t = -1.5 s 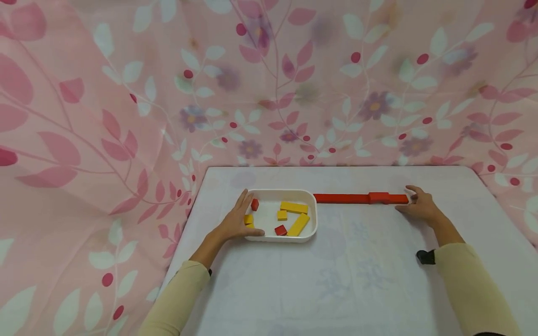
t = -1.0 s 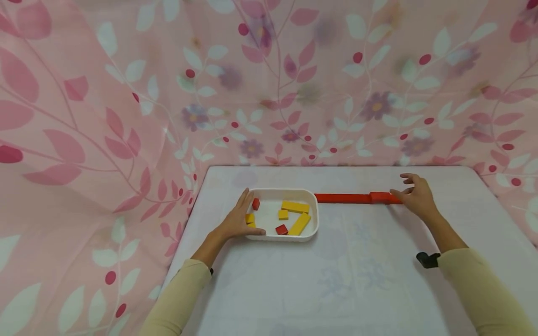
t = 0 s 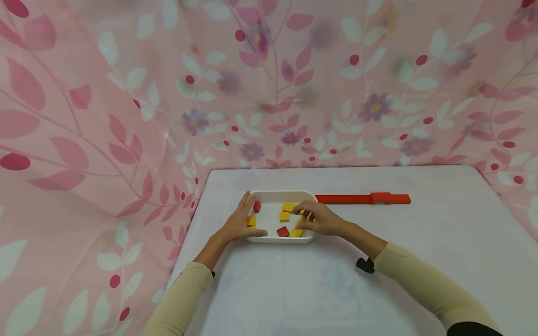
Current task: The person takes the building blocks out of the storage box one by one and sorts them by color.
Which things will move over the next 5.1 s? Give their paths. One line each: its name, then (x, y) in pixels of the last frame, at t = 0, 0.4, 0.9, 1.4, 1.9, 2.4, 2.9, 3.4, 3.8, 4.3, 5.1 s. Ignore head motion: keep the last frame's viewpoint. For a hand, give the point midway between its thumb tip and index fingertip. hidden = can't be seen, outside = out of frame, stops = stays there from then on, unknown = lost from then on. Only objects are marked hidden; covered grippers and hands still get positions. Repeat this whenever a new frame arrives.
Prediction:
small red square block: (282, 231) (282, 231) (282, 231) (278, 229) (277, 222) (277, 218) (292, 208) (334, 197) (375, 192) (418, 189) (416, 198)
right hand: (293, 221) (278, 228) (277, 232) (273, 233) (270, 226) (269, 221) (286, 209) (328, 198) (369, 194) (412, 192) (413, 201)

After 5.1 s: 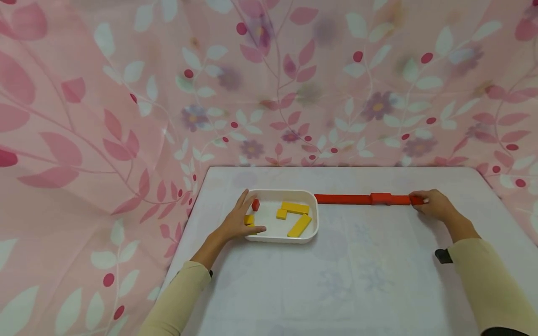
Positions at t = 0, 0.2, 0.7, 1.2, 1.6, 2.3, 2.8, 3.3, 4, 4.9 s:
right hand: (413, 203) (412, 202) (414, 201) (414, 201) (414, 201) (414, 201) (416, 199) (425, 200) (385, 186) (310, 195)

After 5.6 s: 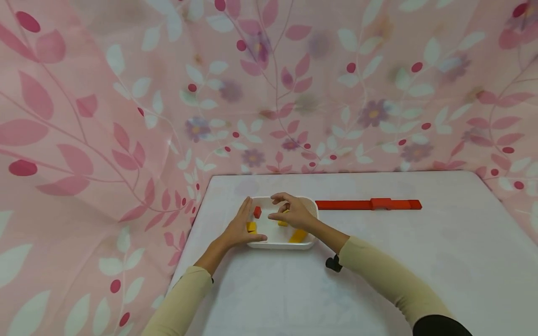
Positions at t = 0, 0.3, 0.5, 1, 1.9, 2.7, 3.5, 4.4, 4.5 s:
small red square block: (257, 212) (257, 212) (257, 212) (258, 211) (262, 214) (261, 212) (263, 214) (314, 210) (322, 210)
right hand: (268, 208) (259, 211) (255, 210) (251, 210) (256, 220) (255, 215) (258, 217) (309, 213) (318, 212)

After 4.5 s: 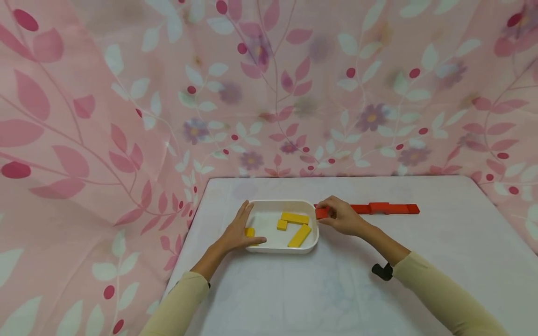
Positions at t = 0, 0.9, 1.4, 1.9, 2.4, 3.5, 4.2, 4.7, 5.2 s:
small red square block: (321, 213) (403, 203) (429, 202) (425, 207) stops
right hand: (317, 215) (398, 207) (425, 205) (424, 211) (423, 209) (426, 206) (438, 209) (404, 190) (347, 202)

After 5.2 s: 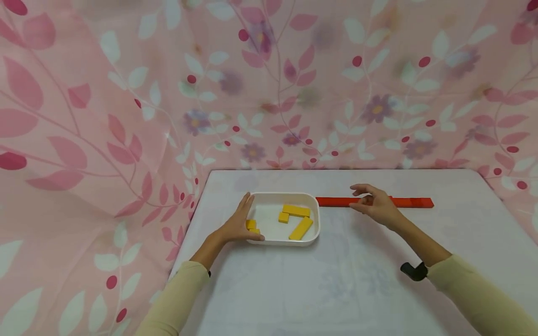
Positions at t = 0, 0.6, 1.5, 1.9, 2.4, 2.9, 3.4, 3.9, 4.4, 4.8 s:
long yellow block: (301, 229) (301, 229) (301, 229) (297, 232) (293, 232) (290, 227) (290, 222) (294, 215) (323, 205) (335, 213)
right hand: (350, 196) (309, 221) (285, 235) (289, 237) (288, 237) (282, 231) (282, 225) (287, 217) (316, 206) (329, 214)

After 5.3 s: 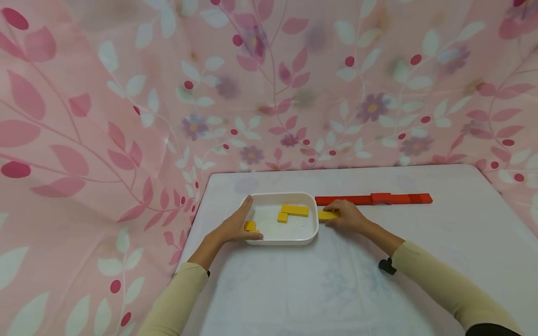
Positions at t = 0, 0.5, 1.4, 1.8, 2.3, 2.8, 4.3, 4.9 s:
long yellow block: (330, 216) (329, 216) (333, 223) (334, 228) (333, 225) stops
right hand: (323, 217) (322, 219) (332, 225) (333, 229) (331, 227) stops

